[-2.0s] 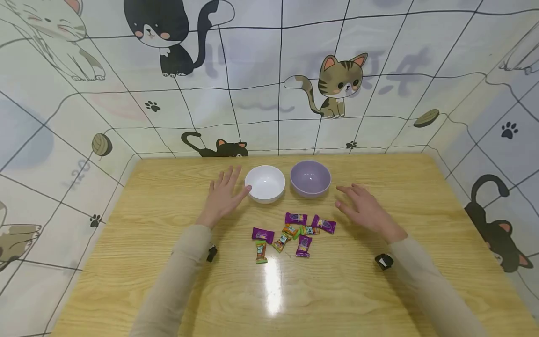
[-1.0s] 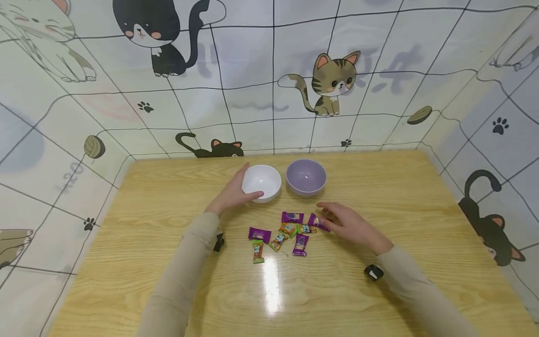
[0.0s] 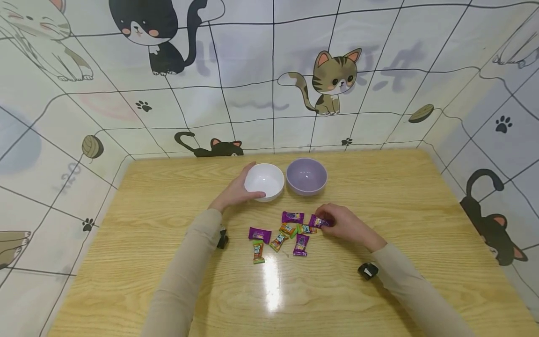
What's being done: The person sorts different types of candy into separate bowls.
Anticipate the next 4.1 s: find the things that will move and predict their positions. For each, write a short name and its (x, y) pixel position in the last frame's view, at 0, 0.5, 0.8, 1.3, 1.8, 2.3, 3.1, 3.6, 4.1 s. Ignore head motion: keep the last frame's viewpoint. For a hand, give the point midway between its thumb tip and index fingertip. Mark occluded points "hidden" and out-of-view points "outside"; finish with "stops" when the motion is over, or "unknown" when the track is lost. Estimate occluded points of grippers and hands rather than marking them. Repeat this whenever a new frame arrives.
purple wrapped candy: (319, 222) (320, 223) (319, 221) (316, 217) (308, 211) (298, 199) (285, 184) (278, 176) (269, 174)
right hand: (322, 223) (322, 224) (321, 223) (320, 218) (312, 212) (302, 200) (288, 185) (281, 177) (271, 174)

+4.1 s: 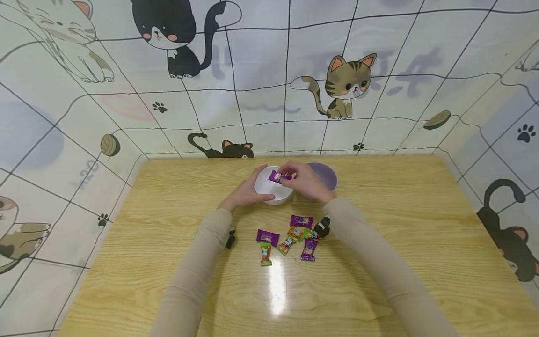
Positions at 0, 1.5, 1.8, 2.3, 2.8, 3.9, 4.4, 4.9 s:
purple wrapped candy: (280, 177) (277, 193) stops
purple wrapped candy: (302, 221) (302, 221) (302, 221) (302, 221) (302, 221) (303, 221) (303, 217) (299, 206)
right hand: (282, 177) (302, 213) (307, 222) (307, 222) (304, 221) (304, 221) (305, 217) (301, 207)

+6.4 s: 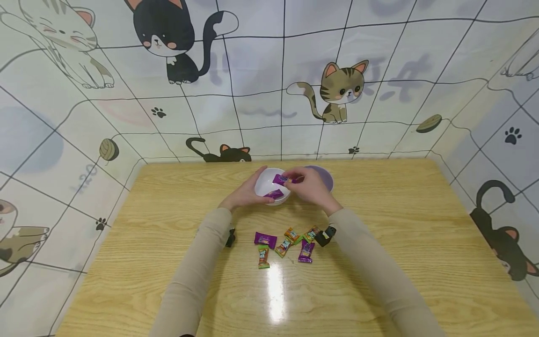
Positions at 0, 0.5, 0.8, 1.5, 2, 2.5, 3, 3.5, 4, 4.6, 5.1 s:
purple wrapped candy: (284, 181) (274, 187) stops
purple wrapped candy: (307, 252) (307, 252) (307, 252) (307, 252) (307, 252) (307, 252) (307, 252) (307, 252) (305, 251) (304, 248) (303, 242)
right hand: (287, 181) (283, 176) (289, 179) (296, 198) (299, 213) (302, 226) (303, 239) (306, 245) (309, 250) (308, 249) (306, 243)

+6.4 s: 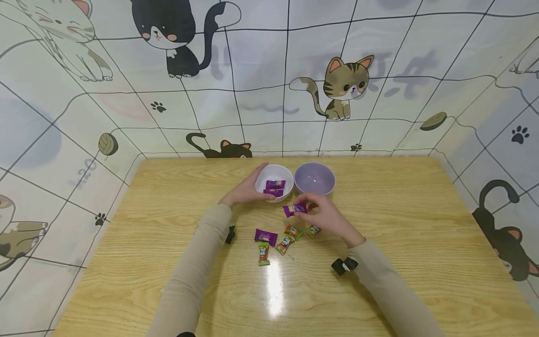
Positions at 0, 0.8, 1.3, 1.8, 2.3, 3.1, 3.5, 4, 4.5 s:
purple wrapped candy: (295, 209) (291, 194) (290, 186) (287, 183) (283, 177) (285, 186) stops
right hand: (298, 210) (294, 195) (293, 187) (288, 184) (284, 178) (283, 176) (287, 180) (290, 190) (288, 200)

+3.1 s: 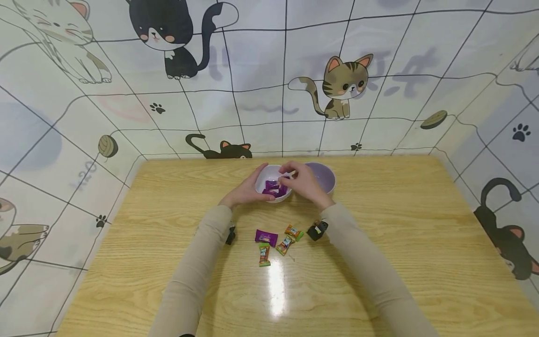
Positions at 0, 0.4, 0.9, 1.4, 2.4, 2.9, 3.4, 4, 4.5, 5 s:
purple wrapped candy: (266, 237) (266, 237) (266, 237) (266, 237) (266, 237) (266, 237) (266, 237) (269, 234) (275, 227) (290, 218)
right hand: (283, 176) (286, 180) (290, 190) (288, 201) (275, 225) (269, 235) (270, 238) (274, 236) (279, 230) (294, 220)

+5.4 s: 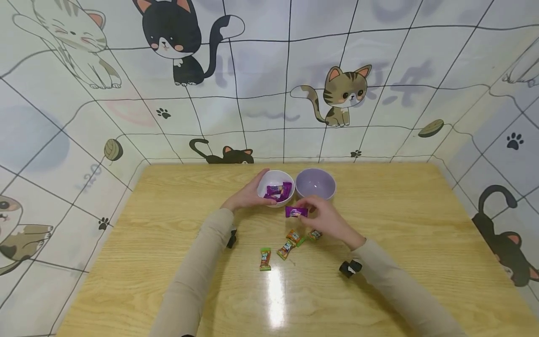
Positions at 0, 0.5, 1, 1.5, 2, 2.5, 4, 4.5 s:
purple wrapped candy: (296, 212) (298, 202) (297, 195) (291, 188) (280, 186) (279, 192) stops
right hand: (300, 214) (303, 205) (300, 197) (293, 190) (281, 186) (288, 192) (315, 228) (316, 234)

